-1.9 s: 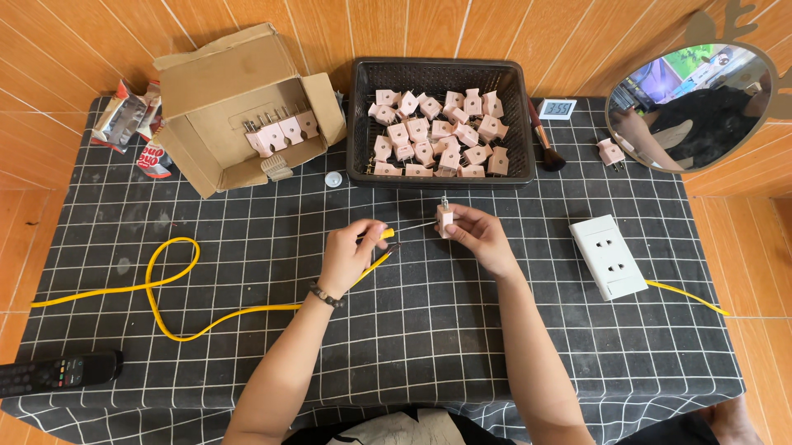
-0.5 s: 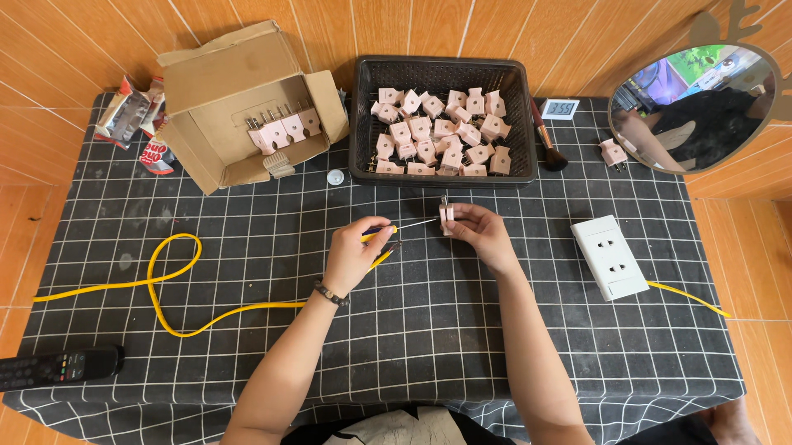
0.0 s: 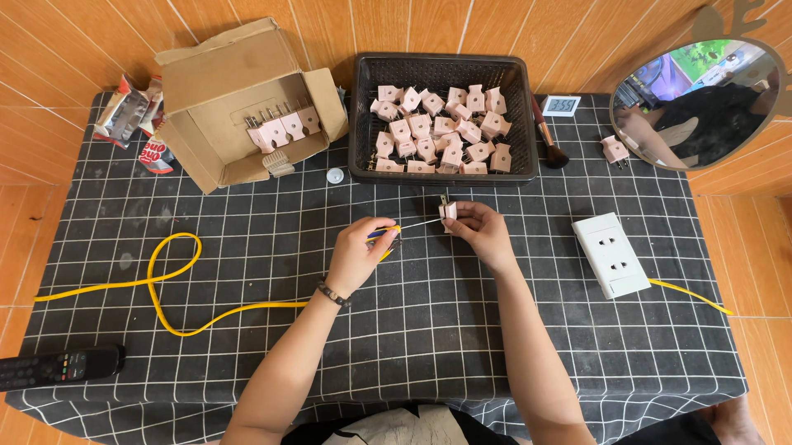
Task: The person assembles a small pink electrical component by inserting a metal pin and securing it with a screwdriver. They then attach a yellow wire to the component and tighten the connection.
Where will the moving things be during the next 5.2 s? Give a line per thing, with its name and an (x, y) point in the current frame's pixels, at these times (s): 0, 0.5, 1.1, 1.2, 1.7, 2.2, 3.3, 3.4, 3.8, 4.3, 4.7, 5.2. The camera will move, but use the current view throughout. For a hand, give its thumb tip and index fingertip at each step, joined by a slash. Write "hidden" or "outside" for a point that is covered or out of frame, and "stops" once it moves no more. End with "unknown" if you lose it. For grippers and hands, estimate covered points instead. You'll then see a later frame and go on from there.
pink plug shell half: (450, 215) (454, 210) (456, 212) (456, 212) (455, 212) (453, 211) (454, 214) (454, 215) (453, 215) (451, 214) (452, 211) (481, 209)
pink plug shell half: (445, 216) (448, 210) (451, 211) (450, 212) (449, 213) (445, 211) (445, 214) (447, 215) (445, 214) (442, 215) (432, 226) (432, 226)
right hand: (442, 222)/(451, 206) (446, 220)/(457, 202) (465, 214)/(446, 203) (465, 215)/(446, 203) (464, 215)/(445, 203) (454, 216)/(448, 199) (451, 221)/(448, 201) (452, 220)/(450, 201) (451, 221)/(448, 201) (448, 222)/(446, 204) (450, 219)/(456, 203) (477, 213)/(482, 196)

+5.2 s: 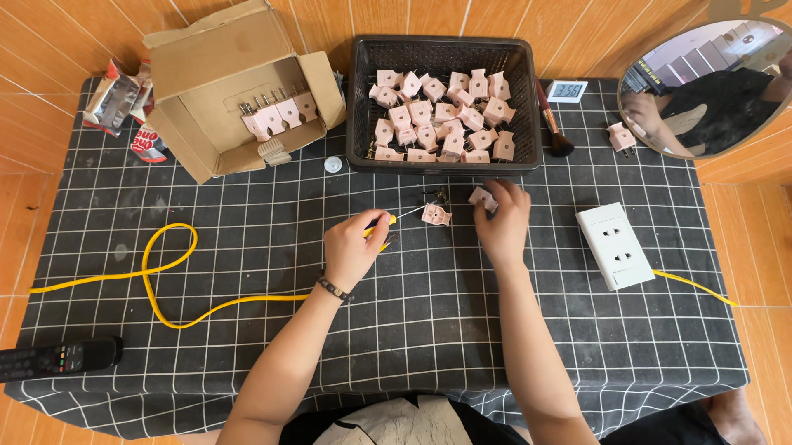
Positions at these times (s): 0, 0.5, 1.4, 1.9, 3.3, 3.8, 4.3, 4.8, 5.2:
metal plug pin: (442, 197) (444, 199) (473, 186) (474, 192) (470, 207) (465, 210) stops
right hand: (478, 203)/(484, 186) (449, 208)/(450, 203) (472, 193)/(469, 183) (475, 193)/(469, 190) (479, 201)/(472, 201) (470, 205)/(465, 198) (467, 207)/(463, 202) stops

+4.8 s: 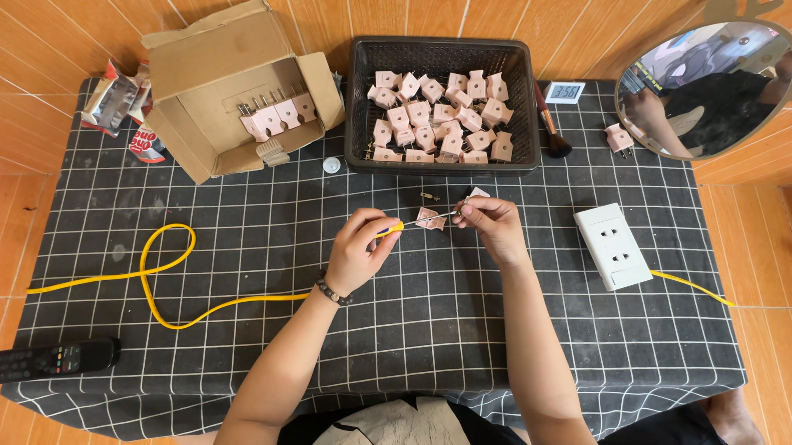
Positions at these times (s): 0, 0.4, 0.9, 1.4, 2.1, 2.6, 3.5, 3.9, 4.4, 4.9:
metal plug pin: (460, 209) (459, 210) (459, 210) (456, 211) (454, 211) (455, 211) hidden hidden (433, 220) (433, 220)
metal plug pin: (429, 195) (429, 195) (429, 195) (429, 195) (429, 195) (429, 195) (429, 195) (433, 198) (455, 205) (466, 199)
left hand: (395, 231)/(397, 223) (395, 231)/(396, 223) (395, 232)/(397, 223) (391, 226)/(398, 215) (387, 221)/(393, 217) (392, 225)/(397, 218) (381, 216)/(389, 216) stops
right hand: (464, 207)/(462, 204) (464, 207)/(461, 205) (463, 209)/(460, 206) (457, 209)/(457, 208) (455, 208)/(454, 206) (458, 207)/(455, 205) (440, 214)/(437, 200) (441, 216)/(439, 210) (457, 207)/(460, 203) (467, 196)/(467, 194)

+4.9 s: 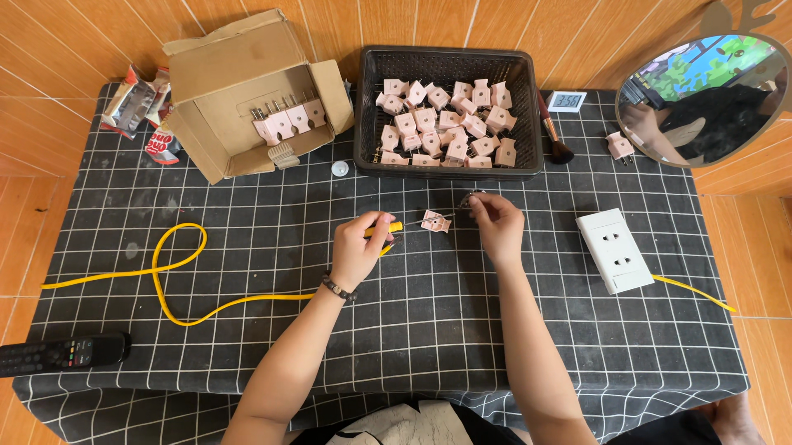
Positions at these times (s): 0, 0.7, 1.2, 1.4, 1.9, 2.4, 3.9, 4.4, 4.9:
yellow-handled screwdriver: (396, 226) (396, 220) (397, 222) (398, 223) (398, 224) (399, 225) (394, 224) (366, 219) (364, 223)
metal plug pin: (469, 201) (462, 207) (458, 211) (456, 211) (454, 213) (452, 213) (450, 211) (458, 208) (456, 209)
left hand: (387, 216)/(395, 218) (396, 219)/(395, 214) (400, 225)/(401, 216) (399, 227)/(403, 216) (397, 226)/(402, 214) (393, 224)/(400, 218) (389, 219)/(390, 216) (368, 224)/(367, 213) (378, 262)/(384, 253)
right hand: (470, 199)/(470, 197) (472, 203)/(468, 201) (465, 208)/(463, 206) (463, 208)/(463, 205) (459, 210)/(459, 206) (458, 210)/(457, 206) (455, 210)/(454, 204) (464, 203)/(465, 199) (463, 205)/(465, 203)

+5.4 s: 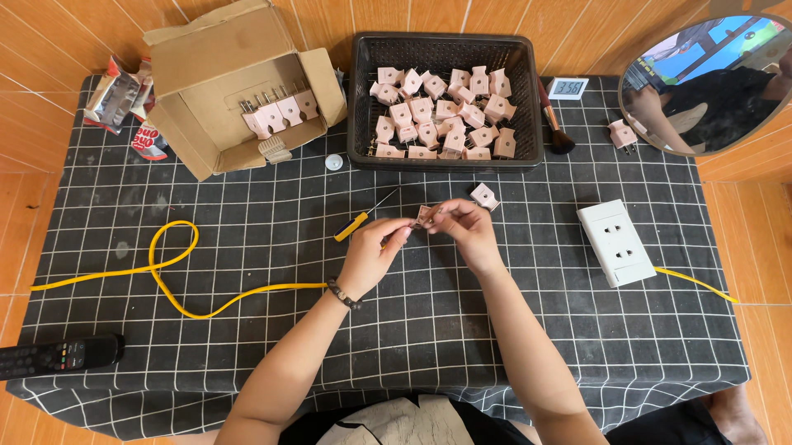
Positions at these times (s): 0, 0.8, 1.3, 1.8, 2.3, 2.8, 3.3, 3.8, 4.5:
metal plug pin: (428, 216) (412, 222) (413, 223) (412, 228) (420, 223) (418, 223) (427, 217) (412, 225) (409, 227)
right hand: (435, 214)/(437, 212) (413, 233)/(417, 229) (412, 230)/(416, 225) (408, 231)/(414, 226) (419, 222)/(424, 218) (420, 222)/(424, 218) (431, 212)/(432, 209) (422, 223)/(424, 217) (410, 235)/(417, 228)

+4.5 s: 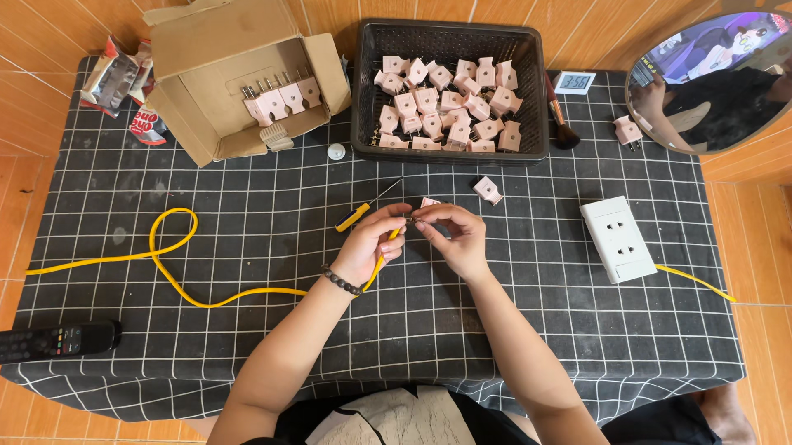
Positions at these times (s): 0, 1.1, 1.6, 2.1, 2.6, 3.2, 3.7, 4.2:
right hand: (413, 227)/(420, 220) (421, 216)/(431, 210) (421, 215)/(429, 208) (420, 221)/(423, 210) (415, 220)/(415, 210) (428, 209)/(425, 202) (426, 210)/(426, 201) (419, 215)/(420, 206)

